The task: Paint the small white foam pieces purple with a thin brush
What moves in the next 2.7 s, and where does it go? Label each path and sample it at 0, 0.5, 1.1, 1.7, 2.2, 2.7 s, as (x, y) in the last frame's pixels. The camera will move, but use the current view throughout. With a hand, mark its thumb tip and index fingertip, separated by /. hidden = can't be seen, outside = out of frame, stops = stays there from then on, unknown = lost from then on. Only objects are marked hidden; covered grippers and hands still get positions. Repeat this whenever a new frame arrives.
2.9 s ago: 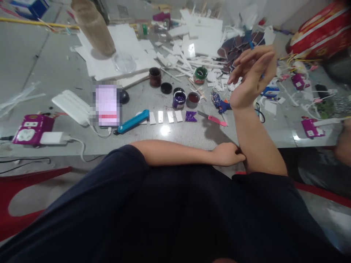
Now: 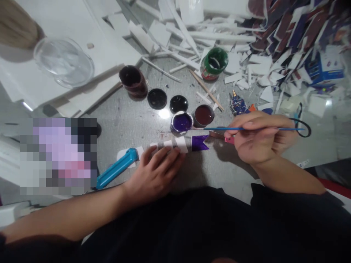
thin blue paintbrush: (247, 129) (237, 139) (227, 148) (221, 148) stops

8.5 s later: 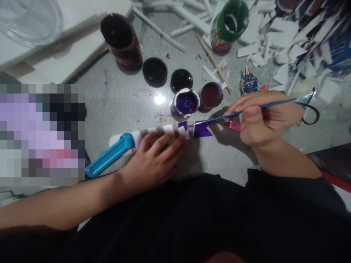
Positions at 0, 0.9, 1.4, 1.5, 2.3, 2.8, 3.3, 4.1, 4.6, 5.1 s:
thin blue paintbrush: (243, 112) (237, 112) (242, 112) (235, 115) (241, 113) (234, 117) (242, 111) (263, 111) hidden hidden
right hand: (241, 110)/(229, 113) (236, 108)/(227, 111) (244, 110)/(230, 112) (233, 112)/(225, 116) (239, 109)/(229, 113) (231, 114)/(223, 116) (235, 117)/(242, 108) (289, 115)/(262, 108) unknown

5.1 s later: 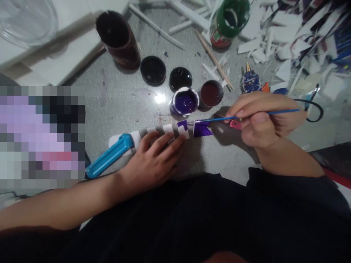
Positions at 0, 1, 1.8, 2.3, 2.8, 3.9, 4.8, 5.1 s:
thin blue paintbrush: hidden (233, 113) (236, 117) (230, 114) (236, 116) (234, 115) (227, 115) (227, 117)

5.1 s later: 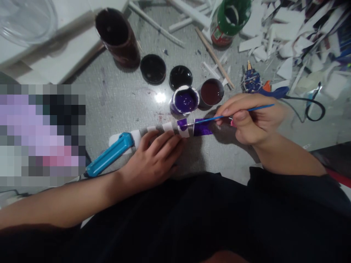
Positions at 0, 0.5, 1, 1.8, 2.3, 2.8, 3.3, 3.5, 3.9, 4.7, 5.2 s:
right hand: (232, 116)/(219, 115) (234, 116)/(221, 113) (234, 117)/(220, 115) (233, 112)/(222, 110) (230, 114)/(221, 114) (231, 114)/(221, 113) (234, 117)/(223, 118) (232, 119)/(223, 120) (230, 120)/(221, 122) (237, 117)/(225, 119) (233, 118)/(223, 120)

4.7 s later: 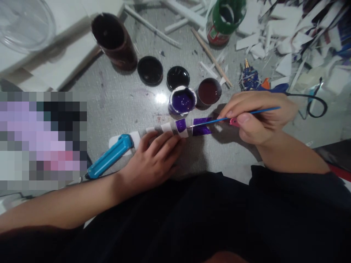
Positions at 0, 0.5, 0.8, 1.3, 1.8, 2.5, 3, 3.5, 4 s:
right hand: (235, 116)/(223, 118) (231, 117)/(221, 119) (230, 115)/(219, 118) (230, 116)/(220, 120) (231, 115)/(221, 119) (235, 112)/(223, 116) (237, 111)/(226, 113) (235, 113)/(224, 116) (236, 109)/(224, 112)

